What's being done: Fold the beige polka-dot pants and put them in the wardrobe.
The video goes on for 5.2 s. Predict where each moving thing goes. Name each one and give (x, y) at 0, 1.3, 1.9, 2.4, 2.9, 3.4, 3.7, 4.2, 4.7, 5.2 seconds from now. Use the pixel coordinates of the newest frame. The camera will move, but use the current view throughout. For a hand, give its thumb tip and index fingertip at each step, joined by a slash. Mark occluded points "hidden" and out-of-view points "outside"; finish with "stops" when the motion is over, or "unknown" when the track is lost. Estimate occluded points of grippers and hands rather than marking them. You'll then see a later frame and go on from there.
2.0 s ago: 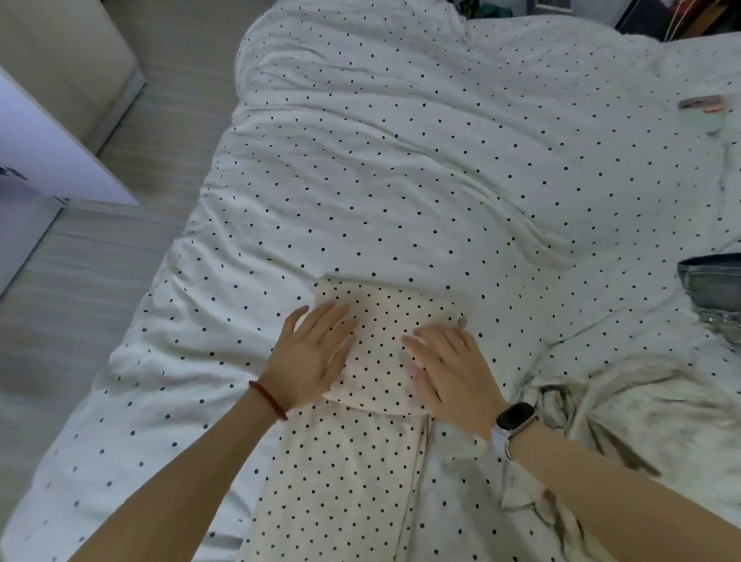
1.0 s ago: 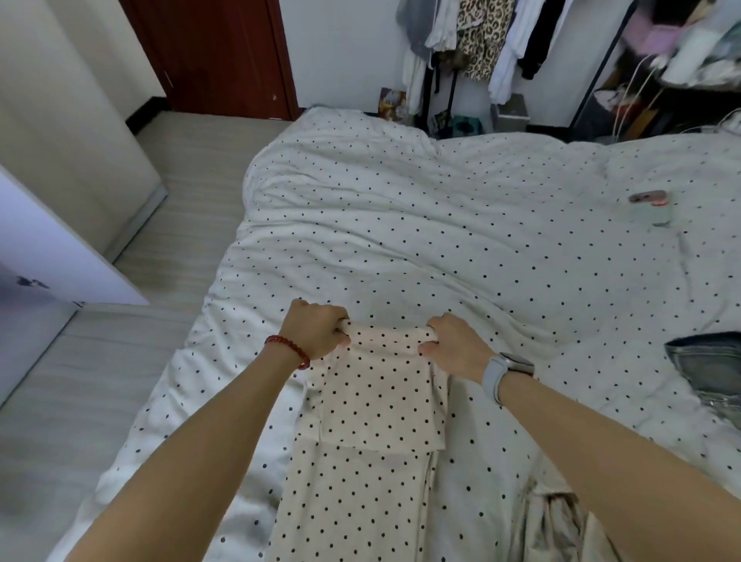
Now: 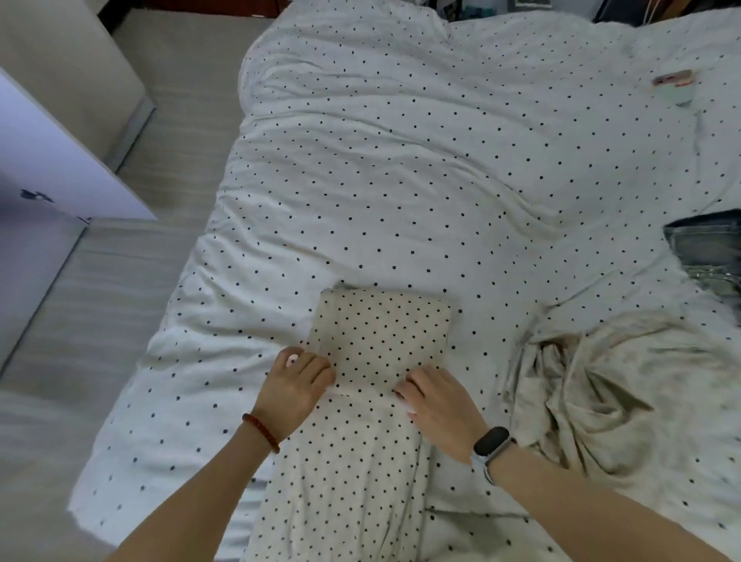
beige polka-dot pants: (361, 423) (377, 376) (377, 357) (373, 392) (369, 399) (377, 367) (391, 310) (389, 329) (385, 334) (388, 326)
left hand: (316, 371)/(329, 375) (348, 303)/(342, 301) (352, 259)/(354, 246) (325, 373)/(338, 370) (366, 310)/(370, 287) (364, 282)/(355, 273) (343, 284)/(352, 260) (360, 359)/(354, 341) (357, 297)/(319, 293) (353, 279)/(335, 289)
right hand: (411, 416)/(401, 394) (426, 299)/(425, 293) (445, 285)/(440, 263) (422, 388)/(418, 387) (424, 316)/(423, 300) (422, 291)/(425, 275) (439, 300)/(435, 275) (431, 366)/(434, 355) (434, 313)/(443, 307) (429, 317)/(445, 311)

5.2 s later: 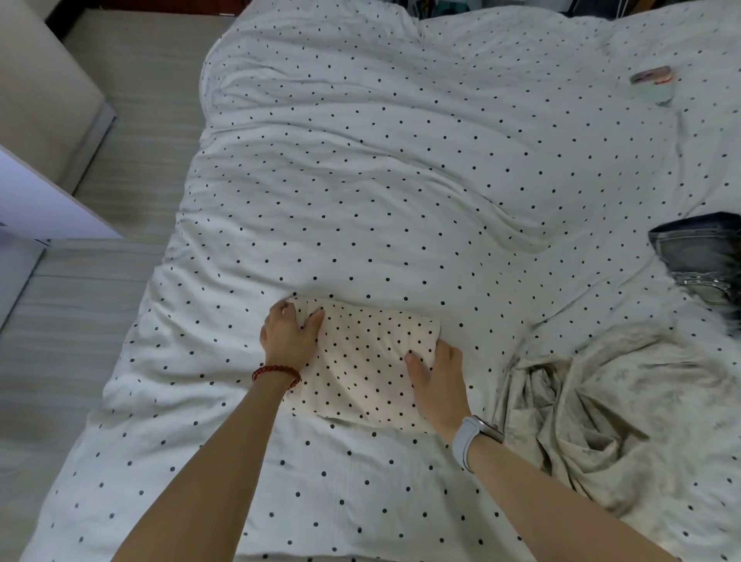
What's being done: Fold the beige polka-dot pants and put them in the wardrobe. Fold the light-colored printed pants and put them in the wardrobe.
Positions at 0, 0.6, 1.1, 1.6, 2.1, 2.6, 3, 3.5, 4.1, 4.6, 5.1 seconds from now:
beige polka-dot pants: (365, 363) (364, 370) (108, 465) hidden hidden hidden hidden hidden hidden hidden hidden
left hand: (324, 312)/(305, 322) (331, 341)/(318, 350) outside unknown
right hand: (408, 353)/(427, 342) (411, 347)/(423, 343) (221, 345)/(253, 320) unknown

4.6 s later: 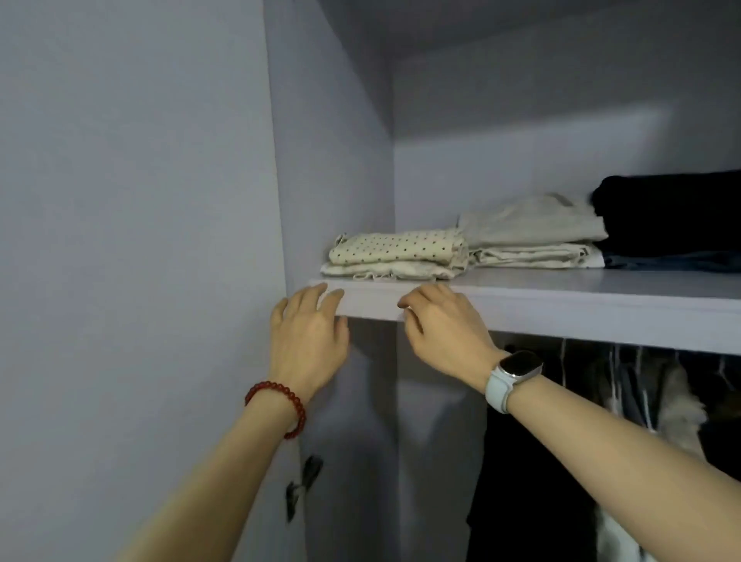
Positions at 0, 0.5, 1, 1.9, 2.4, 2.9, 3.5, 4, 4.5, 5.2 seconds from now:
right hand: (409, 308)/(403, 305) outside unknown

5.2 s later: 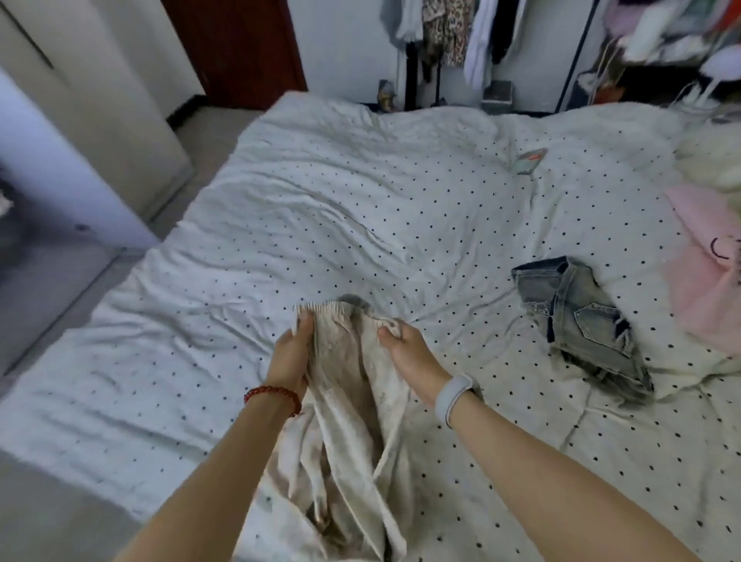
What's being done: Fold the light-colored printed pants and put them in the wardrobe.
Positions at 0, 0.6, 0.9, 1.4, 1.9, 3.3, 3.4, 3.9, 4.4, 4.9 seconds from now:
light-colored printed pants: (345, 429) hidden hidden hidden hidden hidden hidden (364, 197) (396, 274) (380, 322)

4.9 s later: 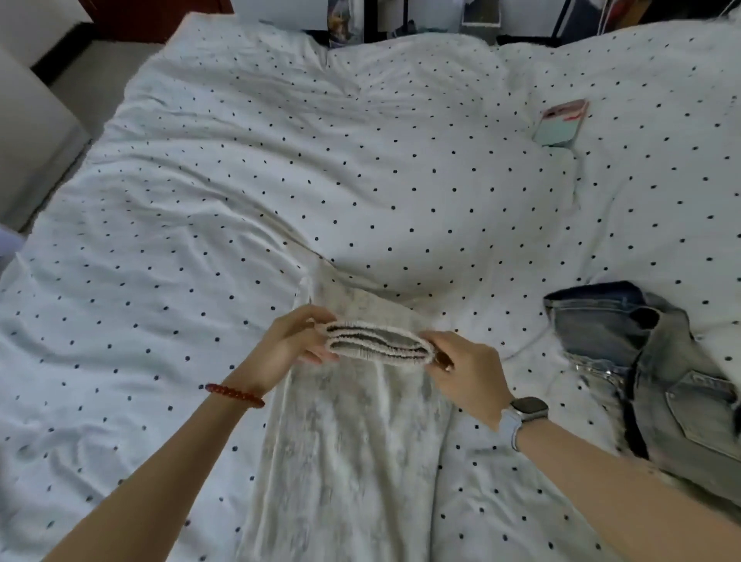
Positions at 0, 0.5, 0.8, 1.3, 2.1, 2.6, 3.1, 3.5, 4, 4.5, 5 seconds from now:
light-colored printed pants: (353, 429) (348, 451) (357, 437) (384, 422) outside outside outside outside (417, 483) outside outside
left hand: (332, 339)/(339, 324) (331, 347)/(317, 338) (335, 329)/(322, 308) (349, 278)/(343, 288) (308, 465)/(322, 467) (306, 547)/(300, 540) (356, 432)/(373, 413) (342, 455)/(347, 449) (405, 325)/(415, 325) (362, 448)/(375, 452) (370, 470)/(375, 457)
right hand: (421, 353)/(412, 335) (422, 374)/(414, 348) (403, 345)/(408, 326) (468, 302)/(487, 305) (468, 533)/(463, 515) outside/(443, 560) (453, 461)/(451, 445) (491, 465)/(489, 458) (540, 398)/(540, 397) (522, 554)/(522, 552) (489, 499)/(488, 498)

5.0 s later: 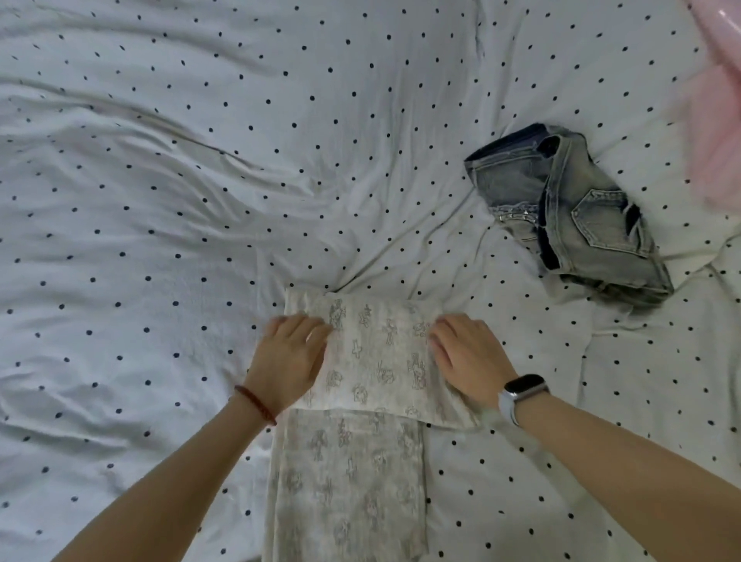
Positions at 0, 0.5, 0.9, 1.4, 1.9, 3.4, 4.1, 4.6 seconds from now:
light-colored printed pants: (361, 411) (361, 402) (372, 346) (381, 390) (385, 387) (393, 409) outside hidden
left hand: (320, 342)/(326, 334) (329, 302)/(323, 313) (312, 284)/(321, 279) (315, 470)/(328, 441) (364, 367)/(353, 334) (336, 371)/(334, 358) outside unknown
right hand: (433, 337)/(434, 341) (420, 316)/(420, 316) (436, 276)/(441, 259) (451, 451)/(447, 437) (396, 367)/(395, 333) (435, 386)/(415, 342) (13, 425)/outside unknown

